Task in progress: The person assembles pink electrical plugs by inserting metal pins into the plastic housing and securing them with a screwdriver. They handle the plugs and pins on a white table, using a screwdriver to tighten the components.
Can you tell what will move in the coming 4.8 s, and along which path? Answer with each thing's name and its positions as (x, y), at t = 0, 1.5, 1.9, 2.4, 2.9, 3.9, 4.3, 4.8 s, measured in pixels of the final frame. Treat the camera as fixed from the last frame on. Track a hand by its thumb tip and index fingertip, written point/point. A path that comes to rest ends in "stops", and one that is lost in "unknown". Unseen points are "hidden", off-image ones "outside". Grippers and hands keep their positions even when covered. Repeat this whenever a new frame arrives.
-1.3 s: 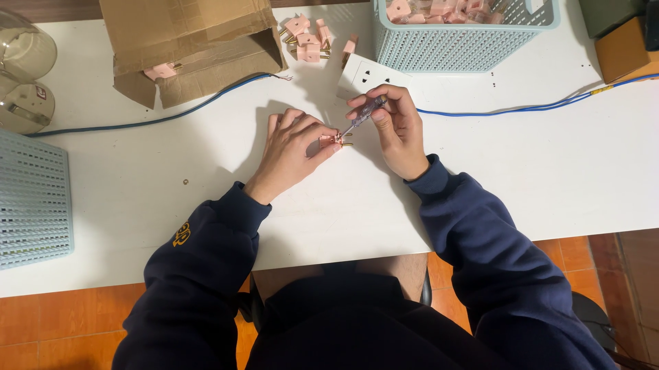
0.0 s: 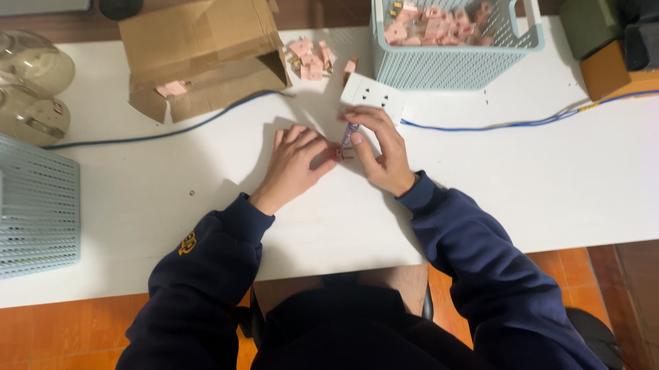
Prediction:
clear-handled screwdriver: (348, 136) (368, 157) (396, 116) (358, 129) (344, 128) (325, 132) stops
pink plug body with metal pins: (339, 154) (335, 151) (330, 147) (287, 114) (284, 113) (276, 104) (280, 110) (292, 114)
pink plug cover: hidden hidden hidden (292, 156) (292, 156) hidden hidden (335, 128)
left hand: (336, 163)/(327, 155) (336, 165)/(330, 150) (337, 159)/(334, 139) (302, 122)/(287, 100) (297, 121)/(281, 97) (276, 111)/(271, 89) (280, 113)/(278, 92) (289, 117)/(289, 98)
right hand: (352, 134)/(347, 115) (350, 141)/(345, 119) (393, 111)/(405, 101) (355, 130)/(357, 128) (350, 138)/(347, 133) (293, 170)/(296, 158) (302, 163)/(300, 156) (328, 140)/(325, 123)

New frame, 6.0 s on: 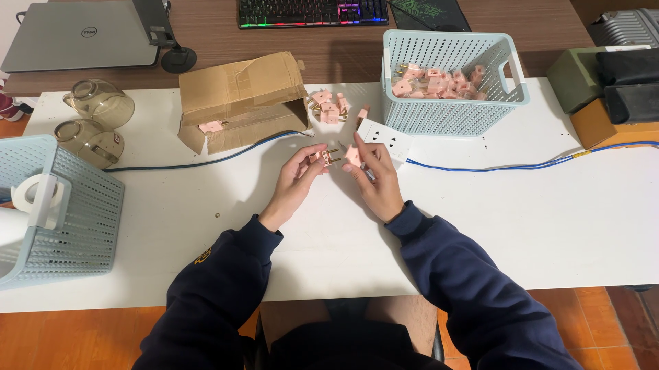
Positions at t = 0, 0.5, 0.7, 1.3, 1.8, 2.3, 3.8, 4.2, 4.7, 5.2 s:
pink plug body with metal pins: (321, 157) (328, 168) (330, 170) (331, 171) (333, 170) (333, 166) (305, 140) (309, 142) (319, 148) (323, 160)
pink plug cover: (353, 156) (335, 171) (336, 172) (335, 170) (335, 169) (335, 165) (305, 140) (308, 142) (318, 147) (323, 159)
left hand: (323, 161)/(326, 144) (328, 159)/(339, 150) (327, 161)/(337, 152) (321, 163)/(333, 150) (332, 171)/(332, 147) (319, 158)/(332, 148) (300, 145)/(300, 132) (303, 146)/(303, 132) (313, 154)/(312, 137) (325, 163)/(326, 146)
right hand: (349, 165)/(356, 136) (330, 180)/(333, 160) (331, 180)/(333, 162) (331, 179)/(334, 160) (333, 177)/(332, 160) (334, 173)/(334, 155) (337, 172)/(326, 170) (328, 171)/(328, 170) (327, 175)/(332, 174) (332, 164)/(335, 160)

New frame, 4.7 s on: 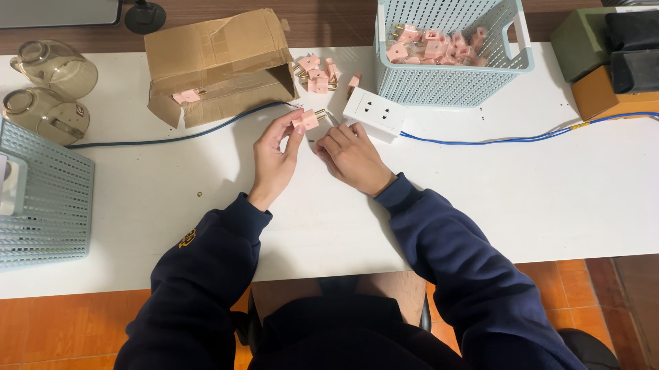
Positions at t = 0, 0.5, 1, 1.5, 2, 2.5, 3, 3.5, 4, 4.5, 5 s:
clear-handled screwdriver: (334, 120) (334, 120) (334, 120) (334, 120) (334, 120) (334, 120) (334, 120) (334, 120) (334, 120) (334, 120) (343, 133)
pink plug body with metal pins: (307, 121) (312, 135) (321, 137) (323, 131) (288, 116) (301, 115) (319, 134) (319, 131) (315, 127) (319, 129) (301, 117)
pink plug cover: (306, 120) (312, 134) (321, 136) (322, 131) (288, 117) (301, 116) (319, 137) (319, 133) (315, 128) (319, 130) (301, 118)
small metal screw: (312, 142) (312, 142) (312, 142) (312, 142) (312, 142) (314, 137) (317, 131) (319, 131) (321, 130) hidden hidden
left hand: (300, 129)/(299, 109) (314, 138)/(315, 119) (318, 143)/(321, 124) (320, 139)/(322, 123) (276, 117)/(284, 107) (292, 120)/(299, 115) (313, 131)/(324, 133) (314, 133)/(321, 130) (313, 135)/(315, 130) (314, 135)/(316, 129) (294, 121)/(301, 119)
right hand: (316, 151)/(321, 149) (322, 139)/(325, 134) (324, 139)/(322, 125) (331, 134)/(332, 106) (312, 142)/(313, 136) (312, 144)/(314, 141) (322, 134)/(321, 131) (323, 134)/(321, 131) (322, 135)/(324, 132) (327, 135)/(343, 120) (344, 139)/(350, 136)

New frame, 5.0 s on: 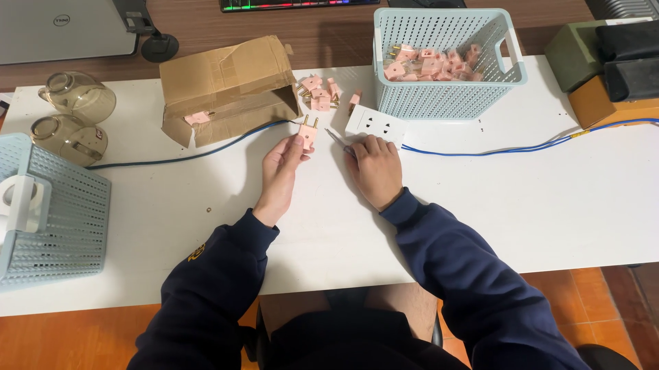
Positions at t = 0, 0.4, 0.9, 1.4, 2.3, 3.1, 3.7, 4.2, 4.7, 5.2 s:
left hand: (300, 138)/(307, 136) (293, 136)/(297, 129) (299, 139)/(303, 132) (302, 141)/(301, 135) (310, 148)/(302, 142) (307, 147)/(301, 139) (302, 145)/(298, 140) (304, 146)/(300, 142) stops
right hand: (348, 154)/(354, 151) (338, 157)/(343, 150) (341, 156)/(339, 153) (344, 157)/(340, 154) (339, 151)/(341, 151) stops

